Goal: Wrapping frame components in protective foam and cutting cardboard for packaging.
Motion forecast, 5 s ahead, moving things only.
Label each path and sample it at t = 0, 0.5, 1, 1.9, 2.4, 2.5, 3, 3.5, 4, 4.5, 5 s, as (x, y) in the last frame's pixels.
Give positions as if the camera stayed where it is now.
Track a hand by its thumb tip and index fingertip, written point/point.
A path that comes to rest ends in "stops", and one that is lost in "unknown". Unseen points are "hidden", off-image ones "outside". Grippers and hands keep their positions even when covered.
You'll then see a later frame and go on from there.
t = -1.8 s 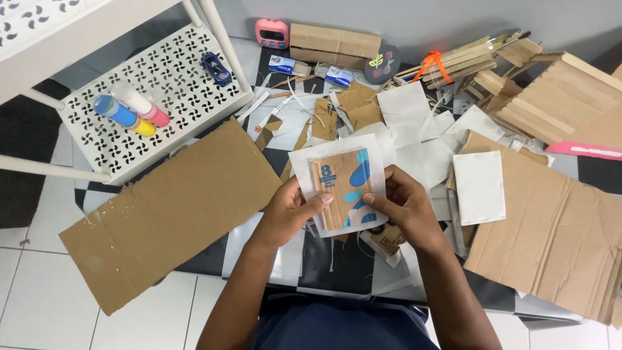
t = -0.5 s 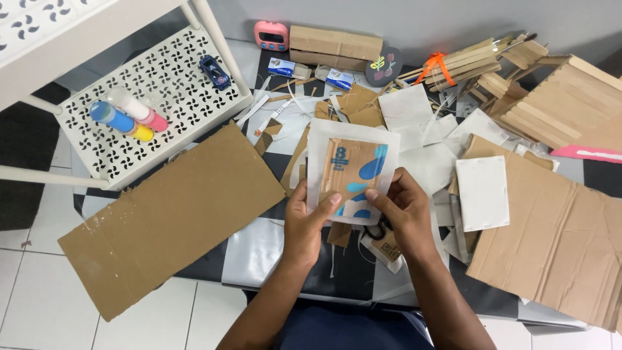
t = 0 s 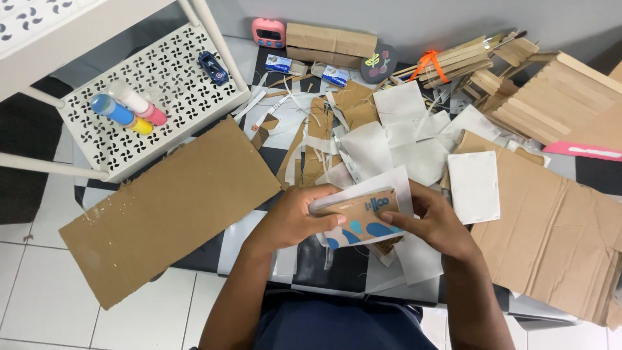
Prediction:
printed cardboard piece with white wrap: (362, 212) (363, 200) (311, 199) (304, 172) (305, 149) (307, 149) (307, 146) (309, 146) (314, 149) (316, 150) (324, 155)
black-handled scissors: (371, 216) (373, 214) (375, 211) (395, 209) (385, 230) (383, 225) (383, 220) (384, 216) (386, 214) stops
left hand: (337, 216)/(350, 200) (371, 228)/(350, 187) (313, 211)/(293, 186) (313, 185)/(298, 151) (310, 166)/(292, 126) (310, 165)/(294, 126) (310, 164)/(292, 123) (313, 162)/(296, 123) (320, 166)/(302, 129) (320, 166)/(303, 131) (328, 171)/(314, 137)
right hand: (380, 221)/(377, 202) (377, 214)/(387, 198) (375, 212)/(378, 208) (387, 244)/(386, 205) (387, 267)/(369, 219) (384, 264)/(367, 215) (384, 259)/(367, 213) (384, 255)/(371, 212) (374, 254)/(370, 209) (371, 252)/(371, 205) (376, 245)/(376, 202)

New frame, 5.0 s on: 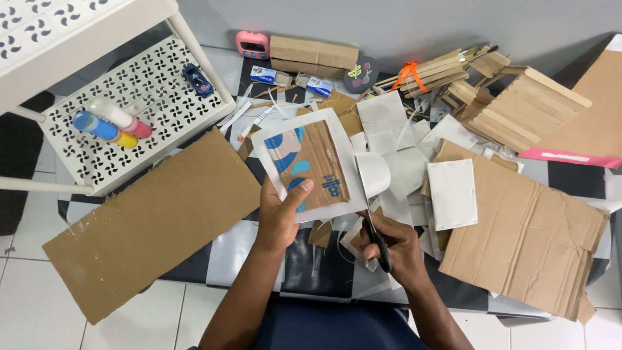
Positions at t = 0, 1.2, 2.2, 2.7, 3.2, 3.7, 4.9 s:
printed cardboard piece with white wrap: (308, 167) (316, 174) (325, 184) (328, 187) (313, 178) (316, 182) (338, 200)
large white wrapping sheet: hidden hidden (124, 265) (124, 265) (124, 265) (124, 265) (120, 280)
left hand: (312, 183)/(298, 149) (317, 192)/(304, 161) (325, 197)/(315, 171) (329, 202)/(320, 175) (318, 191)/(306, 161) (319, 194)/(311, 168) (188, 211)/(171, 192)
right hand: (361, 252)/(361, 210) (357, 245)/(359, 203) (357, 244)/(360, 200) (356, 239)/(363, 199) (352, 222)/(370, 206) (358, 230)/(359, 208) (354, 214)/(355, 210)

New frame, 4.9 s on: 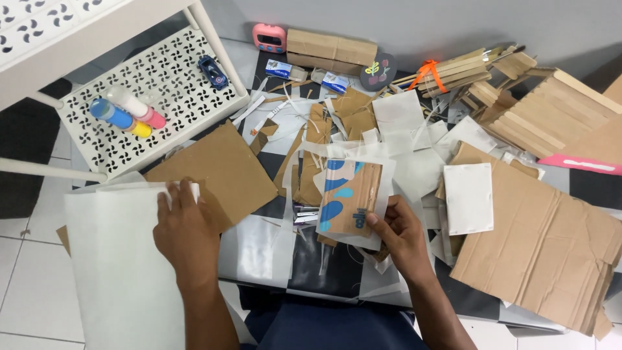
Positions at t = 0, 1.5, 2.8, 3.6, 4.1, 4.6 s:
printed cardboard piece with white wrap: (352, 197) (377, 193) (352, 196) (350, 146) (347, 134) (342, 135)
large white wrapping sheet: (131, 264) (229, 195) (218, 189) stops
left hand: (200, 200)/(184, 180) (334, 195)/(316, 157) (343, 202)/(343, 190) (338, 147)/(346, 124) (332, 136)/(340, 119) (330, 136)/(336, 117)
right hand: (367, 212)/(369, 209) (393, 210)/(393, 205) (379, 212)/(381, 200) (373, 165)/(379, 150) (368, 132)/(376, 121) (363, 120)/(372, 114)

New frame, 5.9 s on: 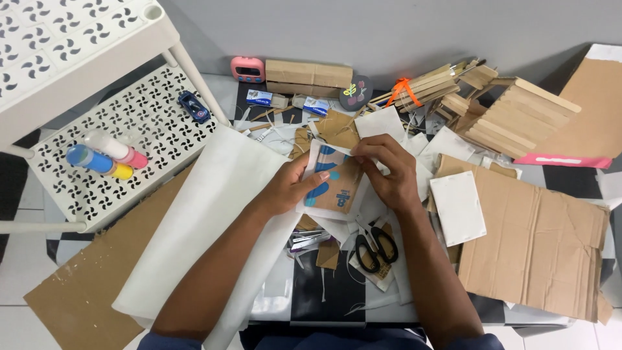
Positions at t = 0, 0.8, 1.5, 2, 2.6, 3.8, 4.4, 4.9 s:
printed cardboard piece with white wrap: (333, 181) (334, 177) (343, 136) (332, 142) (319, 122) (316, 116) (338, 134) (336, 139)
small purple stapler: (309, 240) (309, 240) (309, 240) (309, 240) (309, 240) (345, 171) (348, 180) (349, 180)
left hand: (328, 173)/(330, 174) (328, 171)/(323, 178) (282, 137)/(321, 160) (313, 166)/(323, 169) (314, 159)/(317, 157) (318, 157)/(317, 159) (328, 169)/(326, 170) (331, 170)/(329, 168)
right hand: (358, 156)/(352, 151) (355, 157)/(360, 143) (355, 157)/(348, 159) (340, 165)/(333, 169) (358, 182)/(354, 171) (345, 183)/(342, 161) (345, 182)/(345, 173) (347, 183)/(350, 170)

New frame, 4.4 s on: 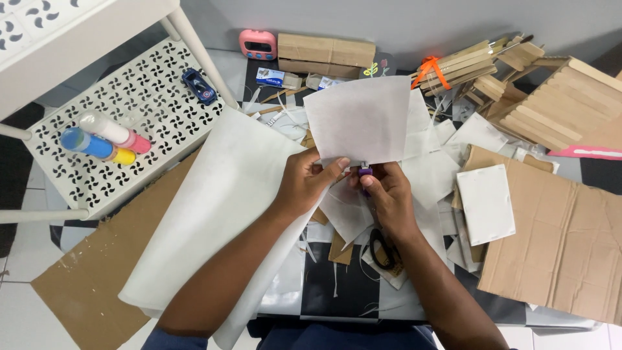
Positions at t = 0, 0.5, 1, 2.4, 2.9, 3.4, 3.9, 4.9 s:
printed cardboard piece with white wrap: (358, 122) (356, 127) (354, 130) (355, 156) (353, 159) (363, 145) (343, 140) (344, 135)
small purple stapler: (365, 171) (366, 171) (367, 169) (419, 169) (413, 175) (418, 169) (398, 171) (367, 177)
left hand: (346, 160)/(343, 161) (350, 162)/(346, 158) (351, 165)/(347, 161) (337, 150)/(331, 142) (339, 151)/(332, 143) (325, 154)/(338, 145) (358, 169)/(353, 145) (356, 164)/(350, 162)
right hand: (363, 174)/(363, 164) (364, 174)/(368, 160) (366, 168)/(366, 167) (396, 160)/(401, 155) (389, 170)/(387, 161) (390, 162)/(395, 178) (372, 164)/(379, 175) (363, 183)/(368, 160)

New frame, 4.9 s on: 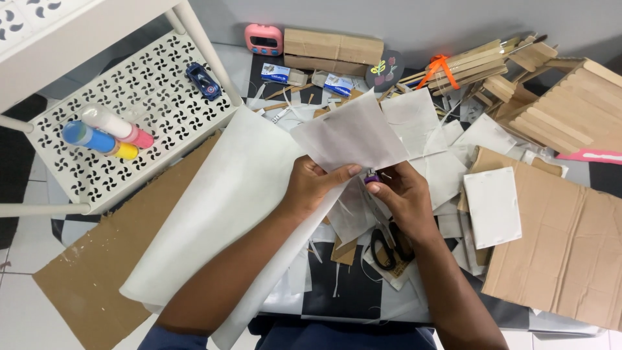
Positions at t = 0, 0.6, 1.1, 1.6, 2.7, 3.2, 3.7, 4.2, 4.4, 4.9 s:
printed cardboard piece with white wrap: (350, 135) (350, 137) (339, 124) (336, 125) (366, 172) (365, 166) (348, 160) (345, 156) (356, 144) (335, 133)
small purple stapler: (372, 178) (371, 176) (369, 176) (358, 193) hidden hidden (372, 204) stops
left hand: (362, 165)/(356, 163) (363, 166)/(356, 168) (346, 155)/(338, 139) (343, 157)/(332, 137) (355, 169)/(350, 170) (354, 164)/(355, 171) (364, 178)/(364, 160) (362, 178)/(362, 150) (361, 178)/(364, 150) (358, 166)/(353, 145)
right hand: (368, 184)/(374, 160) (371, 181)/(375, 164) (363, 180)/(374, 165) (363, 183)/(374, 155) (411, 163)/(415, 151) (414, 159)/(416, 159) (395, 165)/(402, 164) (394, 165)/(397, 159) (405, 161)/(406, 157) (372, 173)/(374, 169)

